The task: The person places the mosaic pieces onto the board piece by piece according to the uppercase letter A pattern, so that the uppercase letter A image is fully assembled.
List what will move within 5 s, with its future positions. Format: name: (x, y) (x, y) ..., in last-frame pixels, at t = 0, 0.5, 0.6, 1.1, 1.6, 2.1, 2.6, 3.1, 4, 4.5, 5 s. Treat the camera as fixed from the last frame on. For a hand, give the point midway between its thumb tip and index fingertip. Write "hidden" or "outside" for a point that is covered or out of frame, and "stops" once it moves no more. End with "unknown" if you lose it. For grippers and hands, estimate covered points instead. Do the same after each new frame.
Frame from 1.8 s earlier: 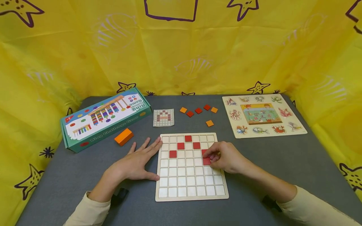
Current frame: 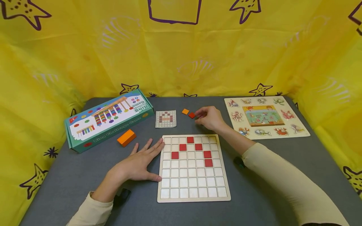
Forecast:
red square mosaic tile: (192, 116) (191, 115) (192, 115) (191, 115) (191, 116) (192, 116) (191, 118) (190, 125) (183, 149) (177, 160) (175, 163)
right hand: (193, 119) (190, 116) (190, 116) (189, 115) (190, 116) (191, 116) (190, 119) (188, 126) (181, 151) (176, 163) (173, 165)

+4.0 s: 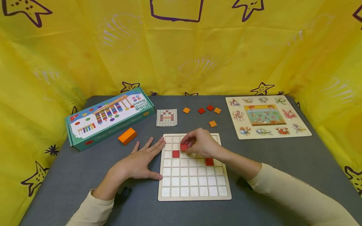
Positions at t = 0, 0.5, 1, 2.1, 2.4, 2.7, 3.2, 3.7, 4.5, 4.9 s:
red square mosaic tile: (184, 148) (178, 159) (176, 161) stops
right hand: (182, 149) (177, 161) (174, 164) (178, 156) (182, 144) (190, 131) (200, 114) stops

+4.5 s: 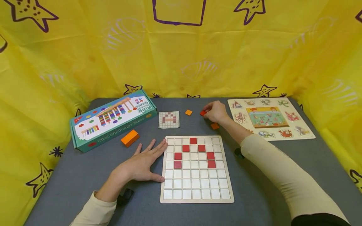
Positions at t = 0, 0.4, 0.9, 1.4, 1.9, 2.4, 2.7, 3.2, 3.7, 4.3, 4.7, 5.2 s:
red square mosaic tile: (203, 113) (204, 114) (208, 116) (208, 124) (211, 138) (214, 152) (214, 163) (213, 171) stops
right hand: (202, 113) (204, 114) (207, 117) (208, 125) (210, 139) (213, 155) (214, 165) (213, 174) (214, 175) (214, 175) (211, 174) (209, 162)

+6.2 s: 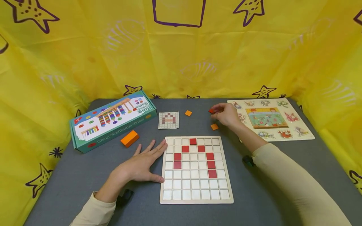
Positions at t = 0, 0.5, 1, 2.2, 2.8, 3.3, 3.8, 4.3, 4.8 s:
red square mosaic tile: (212, 111) (212, 111) (211, 111) (207, 120) (199, 136) (190, 152) (182, 166) (177, 172) (177, 174)
right hand: (210, 113) (211, 110) (210, 111) (205, 121) (197, 137) (188, 155) (180, 170) (176, 176) (176, 177)

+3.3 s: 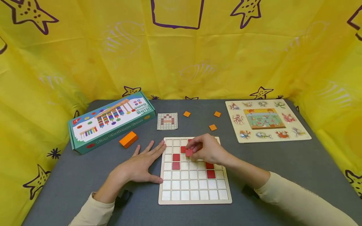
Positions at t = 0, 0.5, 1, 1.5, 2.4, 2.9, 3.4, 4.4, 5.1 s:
red square mosaic tile: (189, 153) (181, 167) (176, 173) stops
orange square mosaic tile: (213, 127) (213, 127) (213, 127) (213, 127) (213, 127) (213, 127) (213, 127) (212, 128) (203, 136)
right hand: (187, 155) (179, 171) (175, 176) (174, 178) (186, 157) (203, 139) (211, 129) (210, 130) (201, 138)

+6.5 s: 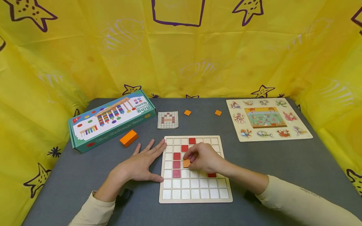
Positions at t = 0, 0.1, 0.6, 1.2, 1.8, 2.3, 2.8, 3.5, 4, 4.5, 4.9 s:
orange square mosaic tile: (187, 112) (187, 112) (187, 112) (187, 112) (187, 112) (187, 113) (187, 113) (189, 114) (194, 119) (194, 129) (194, 137)
right hand: (185, 166) (185, 167) (185, 166) (186, 144) (186, 118) (186, 113) (185, 113) (188, 114) (193, 119) (192, 130) (193, 139)

